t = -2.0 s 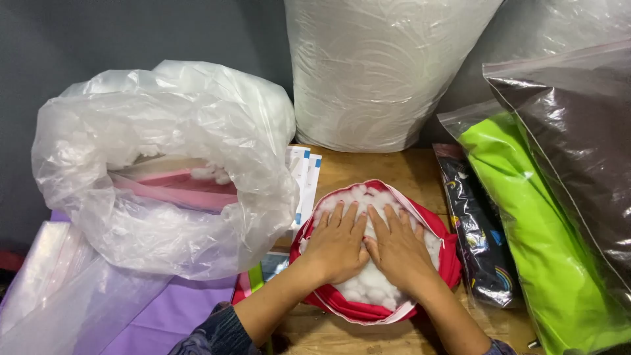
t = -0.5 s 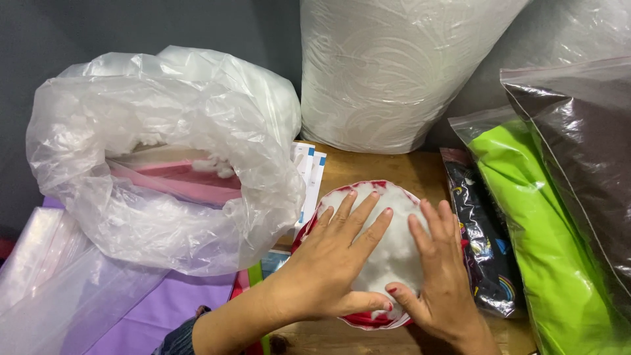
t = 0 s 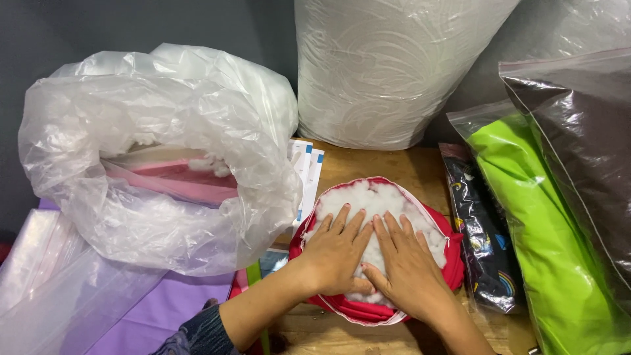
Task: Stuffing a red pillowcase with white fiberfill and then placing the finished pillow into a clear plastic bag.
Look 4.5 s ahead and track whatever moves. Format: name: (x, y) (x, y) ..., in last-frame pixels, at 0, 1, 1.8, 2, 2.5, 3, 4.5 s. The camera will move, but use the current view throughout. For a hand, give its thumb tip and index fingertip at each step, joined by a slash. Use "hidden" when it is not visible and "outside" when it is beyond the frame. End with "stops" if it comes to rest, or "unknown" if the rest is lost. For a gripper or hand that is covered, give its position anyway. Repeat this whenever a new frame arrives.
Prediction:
white fiberfill stuffing: (375, 229) (361, 255) (357, 241) (359, 241) (385, 219) (390, 238) (371, 229)
left hand: (375, 289)/(372, 222) (352, 220)/(368, 197) (310, 216)/(316, 205) (320, 209)/(326, 197) (390, 255)/(381, 233) (397, 263)/(388, 250) (316, 213)/(316, 193)
right hand: (364, 266)/(377, 218) (360, 246)/(369, 191) (351, 277)/(353, 214) (354, 278)/(355, 218) (354, 272)/(345, 228) (448, 232)/(438, 218) (438, 226)/(429, 209)

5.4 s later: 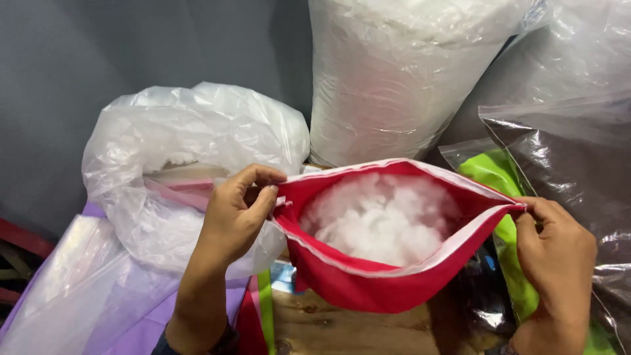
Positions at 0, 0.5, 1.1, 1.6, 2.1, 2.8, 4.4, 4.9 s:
red pillowcase: (385, 247) (377, 250) (379, 253) (373, 268) (376, 268) (379, 263) (390, 240) (420, 253)
white fiberfill stuffing: (379, 221) (361, 236) (363, 230) (324, 232) (327, 229) (320, 223) hidden hidden
left hand: (273, 189)/(287, 184) (263, 194)/(263, 184) (385, 288)/(373, 280) (446, 261)/(451, 257) (446, 244)/(427, 267) (429, 239)/(416, 261) (252, 191)/(247, 197) (287, 230)/(285, 193)
right hand: (526, 215)/(509, 202) (504, 232)/(493, 220) (479, 236)/(470, 229) (458, 272)/(446, 269) (455, 268)/(442, 266) (482, 251)/(473, 250) unknown

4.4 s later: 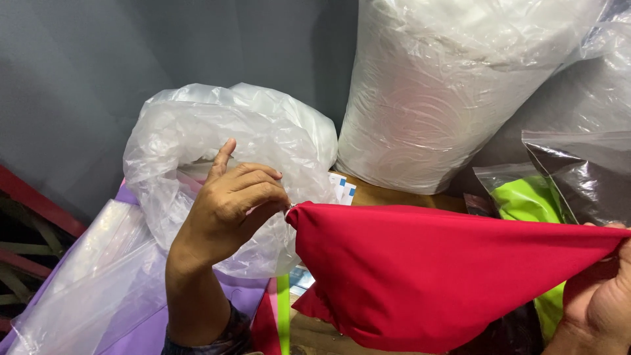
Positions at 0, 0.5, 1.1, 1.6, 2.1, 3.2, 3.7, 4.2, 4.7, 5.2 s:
red pillowcase: (429, 268) (459, 285) (471, 290) (488, 281) (491, 282) (483, 284) (479, 283) stops
left hand: (288, 201)/(283, 207) (318, 244)/(319, 206) (355, 250)/(351, 245) (419, 310)/(425, 292) (406, 293)/(413, 302) (414, 330)/(415, 317) (393, 321)/(403, 327) (396, 326)/(397, 332) (392, 316)/(391, 326) (397, 309)/(397, 323)

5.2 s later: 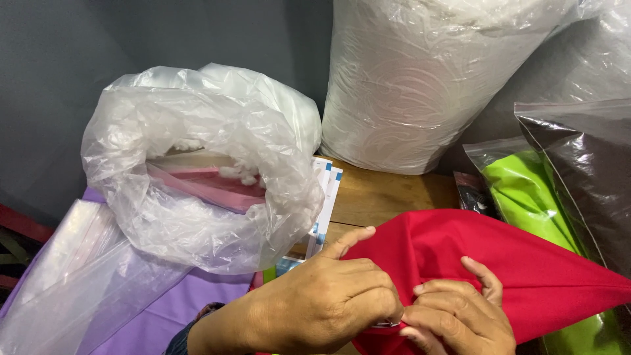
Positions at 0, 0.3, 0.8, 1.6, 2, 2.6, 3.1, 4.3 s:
red pillowcase: (465, 270) (466, 269) (467, 269) (437, 270) (394, 265) (378, 259) (374, 260) (367, 308)
left hand: (382, 302)/(384, 315) (371, 289)/(382, 310) (373, 289)/(378, 309) (372, 219)/(366, 239) (326, 190)/(334, 176) (410, 291)/(399, 223) (379, 314)/(374, 249) (365, 327)/(350, 315)
right hand: (398, 323)/(404, 316) (410, 318)/(412, 311) (416, 316)/(416, 309) (472, 321)/(480, 231) (519, 245)/(508, 245) (386, 278)/(388, 238) (358, 310)/(371, 260) (371, 327)/(378, 322)

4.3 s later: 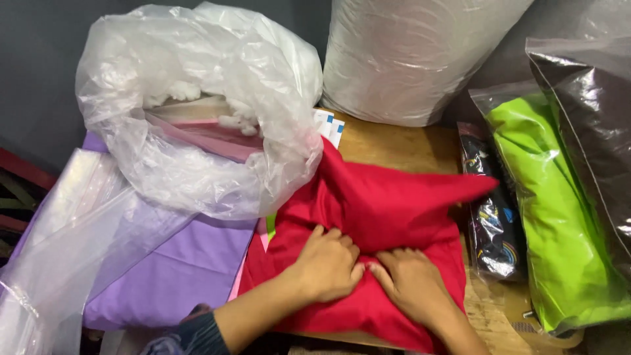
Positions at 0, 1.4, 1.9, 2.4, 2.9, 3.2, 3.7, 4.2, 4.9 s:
red pillowcase: (367, 247) (367, 245) (371, 230) (393, 231) (380, 206) (377, 205) (371, 218) (368, 205) (369, 216)
left hand: (365, 262)/(351, 254) (376, 244)/(349, 227) (368, 230)/(357, 209) (332, 141)/(327, 119) (322, 126)/(361, 133) (350, 175)/(363, 148) (349, 178)/(337, 185) (350, 180)/(357, 145) (337, 178)/(337, 172)
right hand: (371, 263)/(377, 260) (374, 241)/(376, 229) (384, 166)/(385, 148) (438, 187)/(431, 171) (432, 164)/(439, 157) (420, 178)/(409, 148) (404, 181)/(395, 170) (420, 184)/(410, 170) (406, 184)/(415, 197)

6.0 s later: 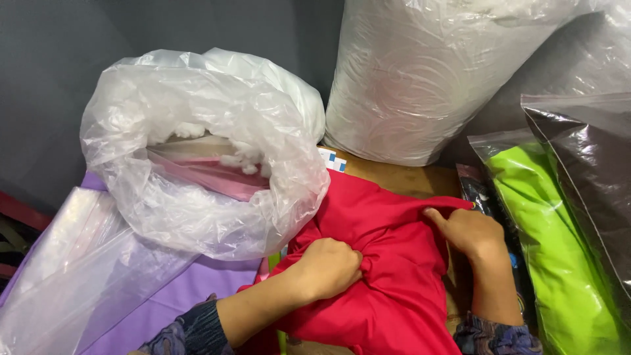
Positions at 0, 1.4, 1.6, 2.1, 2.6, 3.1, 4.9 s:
red pillowcase: (375, 264) (380, 275) (378, 276) (381, 279) (383, 274) (395, 263) (449, 297)
left hand: (368, 279)/(352, 265) (367, 247)/(346, 244) (359, 275)/(372, 213) (345, 253)/(341, 256) (374, 266)/(371, 248) (373, 293)/(362, 282) (365, 233)/(362, 229)
right hand: (420, 209)/(445, 237) (396, 250)/(418, 253) (423, 266)/(437, 263) (423, 289)/(436, 280) (445, 262)/(442, 250) outside/(386, 317) unknown

